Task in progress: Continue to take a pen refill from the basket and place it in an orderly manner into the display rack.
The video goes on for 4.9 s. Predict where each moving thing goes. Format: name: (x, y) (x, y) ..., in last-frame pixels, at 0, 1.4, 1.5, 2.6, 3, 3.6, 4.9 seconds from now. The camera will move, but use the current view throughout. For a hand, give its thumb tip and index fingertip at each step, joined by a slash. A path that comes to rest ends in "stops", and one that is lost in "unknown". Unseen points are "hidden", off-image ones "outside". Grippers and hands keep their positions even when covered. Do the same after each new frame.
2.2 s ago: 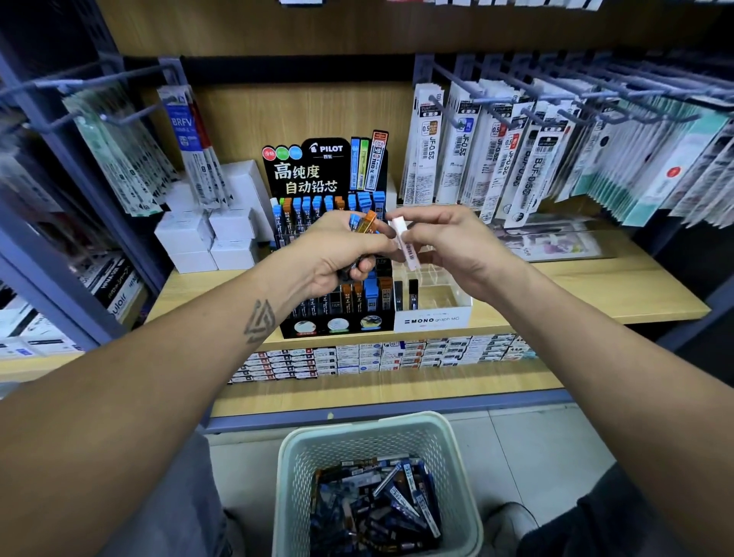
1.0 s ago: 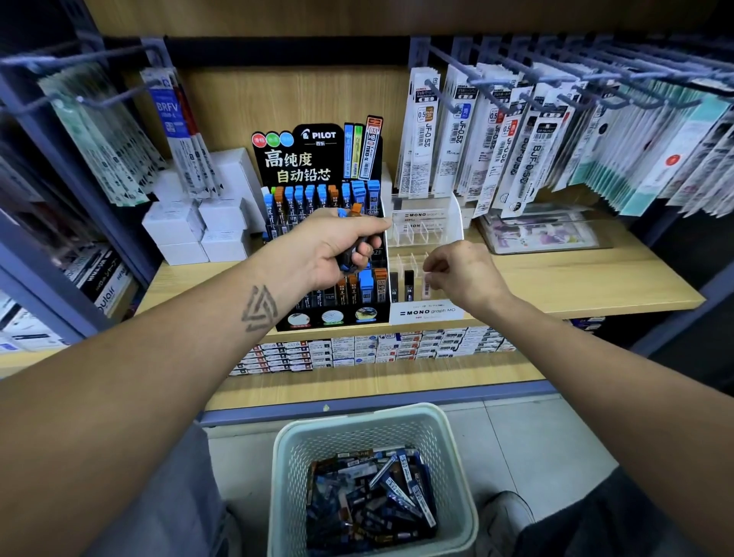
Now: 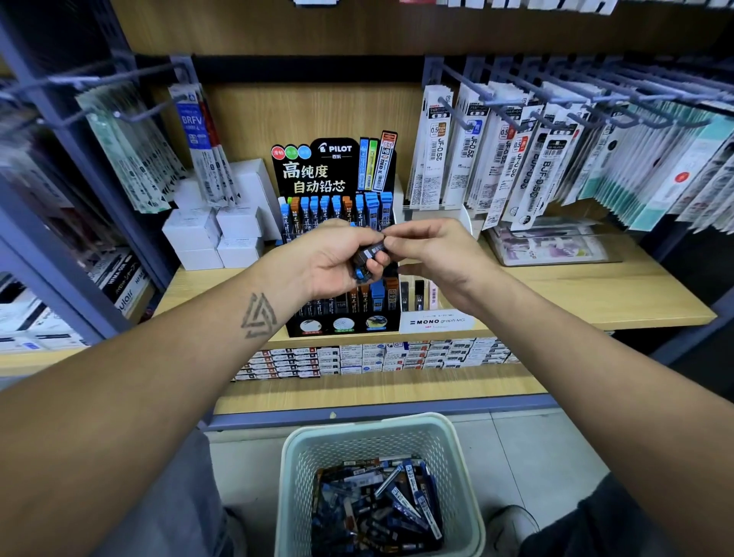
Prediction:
black lead refill case: (370, 251) (381, 241) (390, 238) (417, 280) (415, 288) (425, 288) (417, 296)
bunch of lead refill cases: (360, 265) (332, 229) (340, 237) (356, 257) (357, 260) (361, 262) (362, 265)
left hand: (383, 242)/(385, 238) (372, 237)/(356, 222) (378, 243)/(366, 230) (379, 243)/(380, 244) (381, 247)/(383, 247) (384, 249)/(387, 248) (377, 259)/(383, 250)
right hand: (385, 246)/(382, 237) (397, 246)/(393, 231) (405, 234)/(406, 218) (430, 266)/(427, 262) (419, 267)/(429, 273) (431, 264)/(433, 267) (404, 253)/(396, 253)

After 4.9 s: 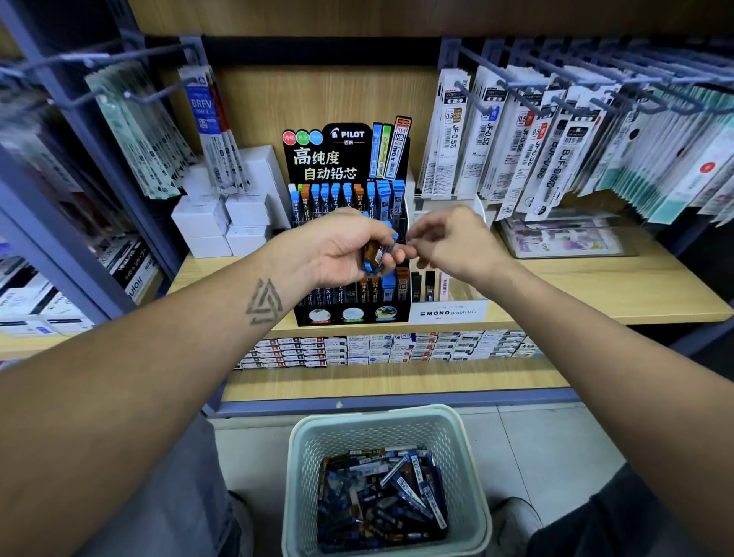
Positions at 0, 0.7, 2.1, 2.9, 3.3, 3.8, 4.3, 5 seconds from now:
blue-capped lead refill case: hidden (375, 248) (346, 272) (339, 285) stops
orange-capped lead refill case: hidden hidden hidden hidden hidden hidden (331, 255) (362, 247)
bunch of lead refill cases: (374, 254) (352, 254) (283, 251) (289, 249) (297, 249) (302, 248) (307, 258) (321, 237)
left hand: (390, 248)/(396, 239) (373, 251)/(387, 246) (311, 233)/(306, 231) (312, 233)/(308, 232) (317, 238)/(317, 237) (322, 236)/(323, 235) (332, 249)/(340, 251) (342, 255)/(349, 246)
right hand: (417, 243)/(408, 242) (389, 231)/(385, 222) (345, 252)/(341, 246) (344, 266)/(333, 263) (349, 258)/(336, 255) (362, 261)/(331, 268) (354, 245)/(349, 230) (377, 229)/(375, 219)

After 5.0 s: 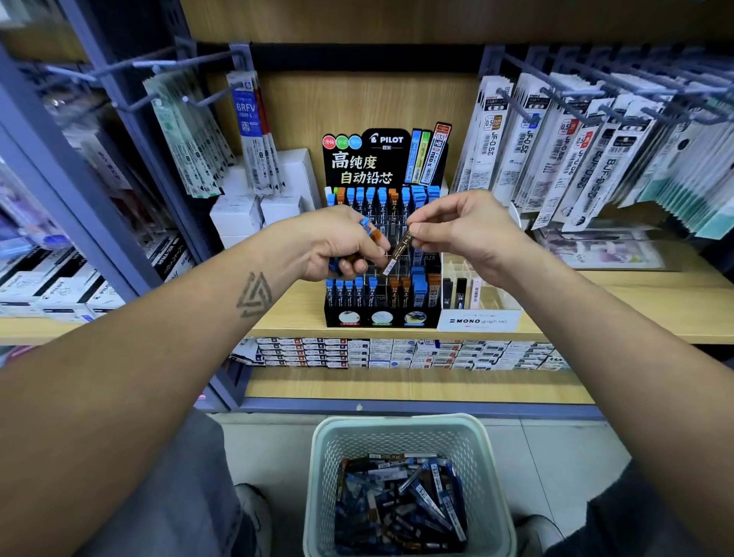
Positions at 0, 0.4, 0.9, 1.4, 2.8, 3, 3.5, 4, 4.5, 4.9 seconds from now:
orange-capped lead refill case: hidden hidden (367, 254) (364, 241) (361, 233) (362, 233) (376, 231) (403, 225) (409, 235) (408, 235)
bunch of lead refill cases: (357, 241) (361, 251) (355, 250) (352, 245) (348, 240) (348, 241) (350, 237) (356, 240) (342, 245) (347, 239)
left hand: (377, 259)/(384, 251) (385, 245)/(391, 246) (380, 241)/(387, 247) (376, 231)/(379, 229) (373, 220)/(370, 220) (373, 220)/(373, 219) (386, 222)/(386, 224) (386, 237)/(384, 246) (372, 233)/(371, 233) (375, 232)/(378, 232)
right hand: (413, 235)/(412, 225) (421, 244)/(419, 236) (426, 235)/(424, 228) (420, 224)/(415, 221) (403, 224)/(393, 223) (399, 229)/(390, 229) (399, 211)/(393, 203) (414, 218)/(416, 212) (412, 211)/(410, 211) (403, 216)/(402, 213)

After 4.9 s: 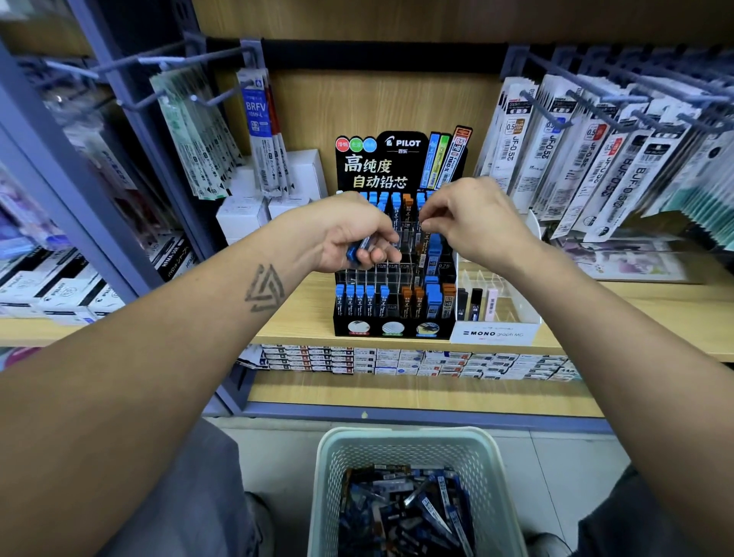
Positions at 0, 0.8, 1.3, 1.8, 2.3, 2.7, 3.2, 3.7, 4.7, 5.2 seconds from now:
orange-capped lead refill case: (423, 243) (418, 258) hidden hidden hidden hidden hidden hidden hidden hidden
blue-capped lead refill case: hidden hidden (387, 263) (403, 253) (405, 248) (397, 249) (402, 271) (392, 295) hidden hidden
bunch of lead refill cases: (359, 247) (363, 251) (377, 253) (380, 247) (371, 248) (371, 236) (362, 242) (367, 237) hidden hidden
left hand: (389, 240)/(392, 240) (394, 245)/(396, 245) (406, 253)/(415, 255) (402, 255)/(415, 259) (391, 257)/(400, 260) (387, 265)/(388, 254) (381, 235)/(385, 236) (380, 233)/(392, 240) (372, 264)/(379, 263) (384, 269)/(390, 274)
right hand: (418, 223)/(417, 221) (413, 237)/(416, 237) (407, 235)/(397, 224) (423, 238)/(421, 227) (427, 234)/(423, 224) (420, 238)/(418, 226) (407, 247)/(404, 241) (395, 279)/(395, 273) (422, 245)/(418, 227) (419, 241)/(422, 239)

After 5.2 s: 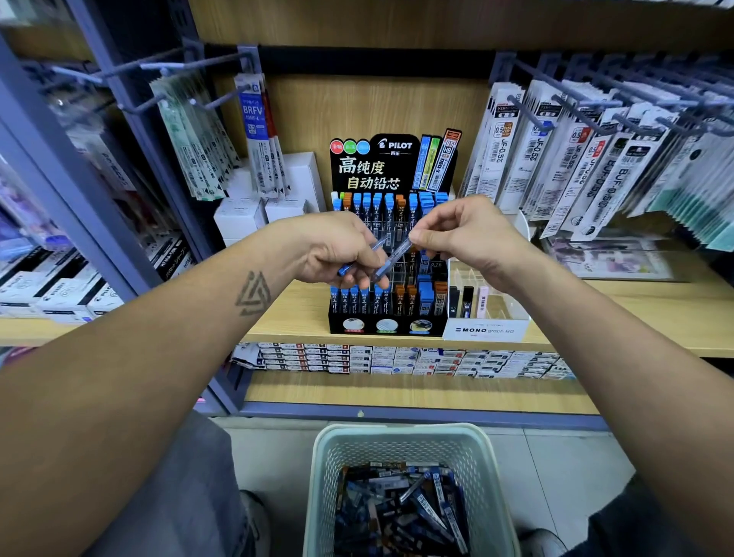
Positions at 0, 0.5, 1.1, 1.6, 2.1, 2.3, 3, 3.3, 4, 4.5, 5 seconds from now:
blue-capped lead refill case: (393, 258) (397, 258) (393, 280) (388, 296) hidden hidden hidden hidden hidden hidden hidden
blue-capped lead refill case: (361, 257) (380, 251) (376, 251) (369, 264) (380, 244) (385, 251) (375, 260) (366, 237) (337, 243) (345, 243) (335, 255)
left hand: (377, 267)/(383, 271) (383, 276)/(380, 273) (357, 251)/(366, 257) (357, 253)/(360, 248) (378, 251)/(380, 233) (379, 244)/(380, 223) (373, 247)/(386, 238) (307, 245)/(331, 250) (300, 283)/(331, 262) (298, 281)/(327, 266) (385, 375)/(390, 383)
right hand: (411, 239)/(414, 238) (408, 242)/(407, 234) (397, 259)/(390, 254) (384, 293)/(381, 289) (391, 277)/(387, 247) (396, 253)/(389, 218) (387, 239)/(389, 233) (368, 213)/(367, 207) (333, 220)/(331, 217) (351, 228)/(342, 226) (426, 386)/(411, 394)

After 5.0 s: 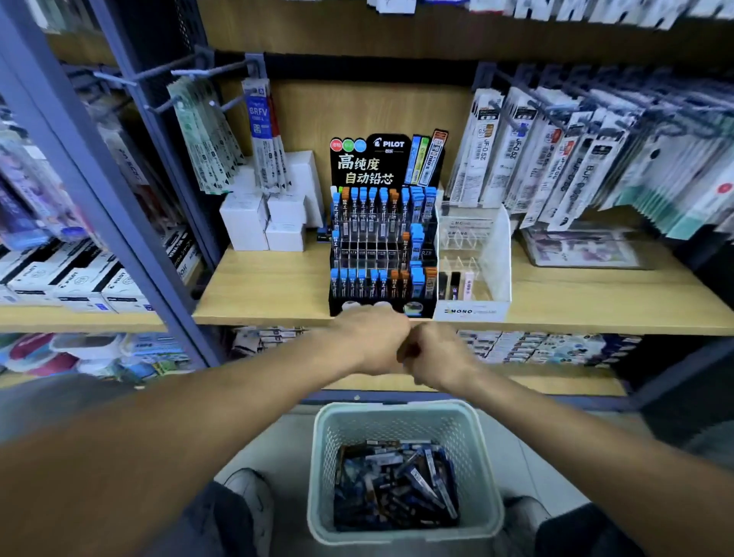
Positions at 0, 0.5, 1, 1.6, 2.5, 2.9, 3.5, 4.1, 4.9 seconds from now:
bunch of lead refill cases: hidden hidden hidden (390, 467) (381, 467) (392, 452) (400, 403) (376, 242) (361, 225)
orange-capped lead refill case: hidden hidden hidden hidden hidden hidden hidden (418, 243) (394, 238)
left hand: (383, 352)/(387, 358) (381, 512)/(374, 503) (385, 521)/(382, 469) (393, 501)/(372, 477) (394, 463)/(388, 468) (406, 462)/(400, 462) (419, 423)/(414, 414) (405, 255)/(402, 258) (383, 231)/(373, 228)
right hand: (419, 364)/(406, 372) (422, 489)/(426, 478) (419, 510)/(406, 452) (389, 485)/(403, 468) (409, 490)/(394, 479) (414, 474)/(409, 472) (426, 408)/(416, 396) (432, 233)/(424, 235) (404, 251)/(399, 237)

